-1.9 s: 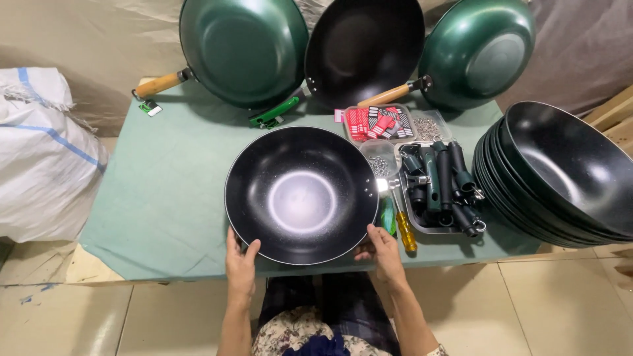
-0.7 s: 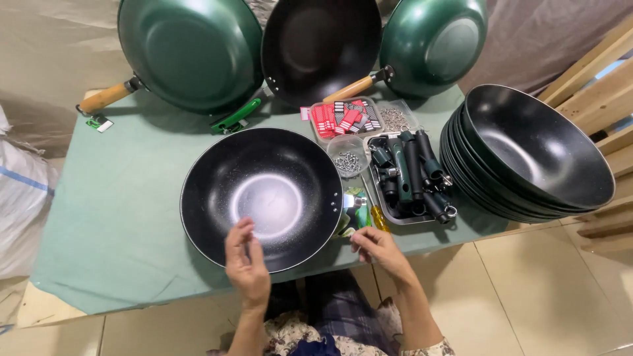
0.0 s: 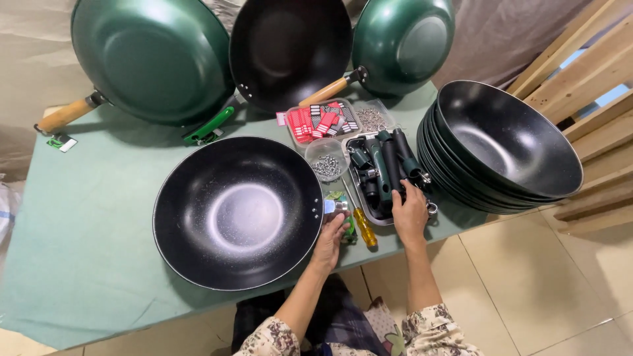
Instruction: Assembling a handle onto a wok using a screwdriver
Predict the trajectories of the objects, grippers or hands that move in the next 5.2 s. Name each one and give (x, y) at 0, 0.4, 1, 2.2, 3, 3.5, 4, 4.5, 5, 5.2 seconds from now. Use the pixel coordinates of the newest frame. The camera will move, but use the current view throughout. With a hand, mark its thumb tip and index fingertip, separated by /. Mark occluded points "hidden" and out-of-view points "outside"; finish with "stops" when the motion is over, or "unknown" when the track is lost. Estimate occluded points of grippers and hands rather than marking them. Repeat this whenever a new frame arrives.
black tubular handle grip: (392, 163) (393, 166) (383, 189) (375, 218) (387, 223) (383, 214) (384, 211) (381, 210) (373, 210) (372, 209)
left hand: (343, 214)/(338, 207) (345, 217)/(339, 209) (345, 230)/(344, 218) (341, 236)/(343, 220) (360, 226)/(353, 215) (342, 206)/(343, 208) (335, 204)/(341, 205) (329, 202)/(338, 206) (320, 204)/(328, 199) (321, 204)/(328, 199)
right hand: (395, 192)/(402, 181) (394, 188)/(403, 174) (388, 211)/(397, 194) (380, 223)/(365, 212) (403, 220)/(398, 215) (404, 212)/(400, 212) (397, 212)/(408, 201) (394, 211)/(408, 201) (384, 211)/(399, 201) (385, 209)/(396, 199)

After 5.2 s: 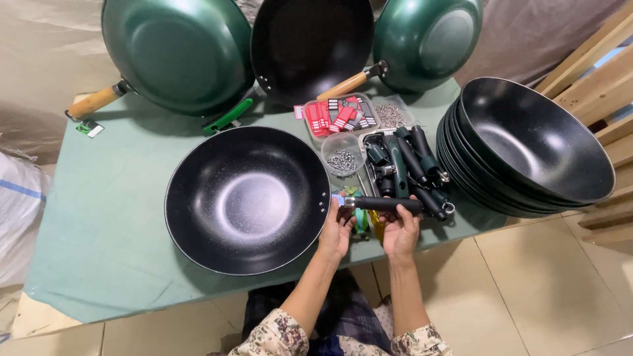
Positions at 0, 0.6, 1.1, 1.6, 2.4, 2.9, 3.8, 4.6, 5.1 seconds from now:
left hand: (336, 198)/(343, 193) (338, 199)/(339, 191) (338, 199)/(339, 191) (338, 199)/(340, 191) (338, 199)/(340, 191) (338, 199)/(339, 191) (339, 199)/(339, 191) (339, 201)/(340, 191) (350, 202)/(350, 200)
right hand: (400, 205)/(413, 196) (402, 206)/(414, 193) (402, 203)/(401, 200) (404, 209)/(399, 203) (400, 204)/(403, 199) (401, 203)/(405, 195) (399, 207)/(412, 198) stops

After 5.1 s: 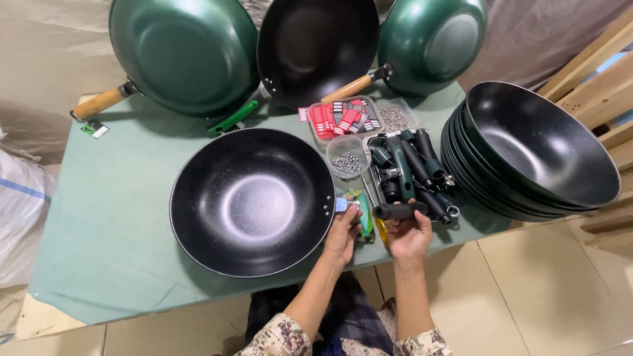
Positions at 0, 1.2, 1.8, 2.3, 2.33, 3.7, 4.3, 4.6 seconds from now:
black tubular handle grip: (400, 211) (394, 209) (391, 208) (392, 207) (393, 207) (389, 206) stops
left hand: (355, 204)/(355, 202) (351, 202)/(353, 208) (351, 201)/(352, 208) (352, 202)/(351, 209) (352, 202)/(351, 209) (340, 199)/(345, 195) (342, 200)/(346, 194) (347, 203)/(355, 206)
right hand: (417, 212)/(413, 201) (410, 209)/(419, 200) (407, 208)/(415, 202) (406, 207)/(420, 201) (407, 207)/(421, 201) (400, 205)/(418, 197) (391, 205)/(409, 199) (391, 205)/(408, 198)

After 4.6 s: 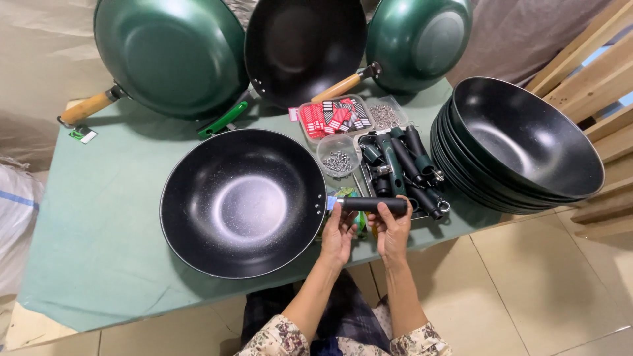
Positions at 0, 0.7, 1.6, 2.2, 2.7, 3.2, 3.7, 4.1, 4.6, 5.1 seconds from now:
green end cap with long ring bolt: hidden (425, 164) (423, 166) (426, 154) (383, 185) (374, 182) (361, 182) (379, 190) (398, 233) (411, 237)
left hand: (337, 203)/(345, 206) (362, 204)/(363, 210) (361, 204)/(364, 209) (360, 204)/(363, 211) (361, 204)/(364, 211) (372, 214)/(370, 222) (381, 206)/(387, 199) (369, 212)/(382, 213) (379, 239)/(385, 244) (370, 200)/(389, 225)
right hand: (380, 204)/(397, 196) (398, 201)/(402, 190) (430, 171)/(435, 166) (461, 177)/(455, 168) (443, 211)/(429, 202) (427, 213)/(415, 204) (388, 236)/(384, 222) (413, 228)/(415, 213) (417, 219)/(418, 205) (421, 233)/(416, 225)

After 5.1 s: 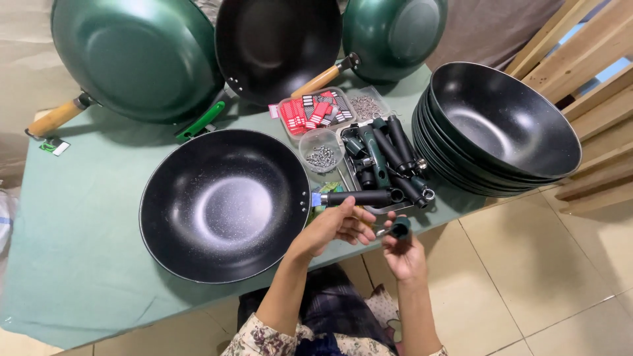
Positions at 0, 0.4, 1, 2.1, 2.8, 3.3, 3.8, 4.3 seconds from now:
green end cap with long ring bolt: (399, 228) (452, 214) (442, 205) (405, 198) stops
left hand: (352, 196)/(374, 219) (343, 201)/(347, 209) (336, 199)/(344, 204) (337, 198)/(345, 203) (314, 195)/(329, 186) stops
right hand: (408, 224)/(403, 216) (478, 219)/(469, 212) (467, 207)/(459, 201) (424, 196)/(417, 191) stops

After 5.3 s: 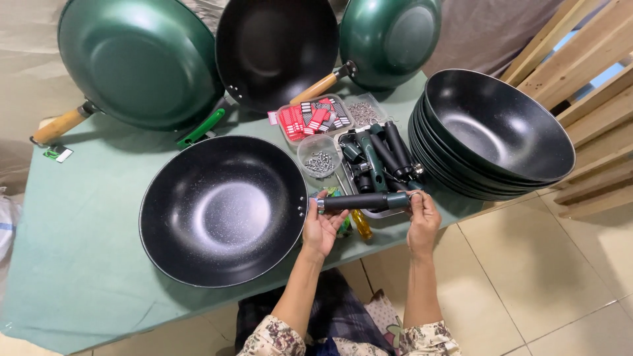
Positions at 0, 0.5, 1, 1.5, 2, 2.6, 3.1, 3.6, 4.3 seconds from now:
right hand: (418, 194)/(409, 192) (419, 196)/(408, 194) (411, 199)/(409, 191) (404, 198)/(422, 183) (418, 196)/(416, 186) (415, 195)/(416, 189) (415, 193)/(415, 189) (414, 195)/(414, 191) (412, 199)/(412, 195)

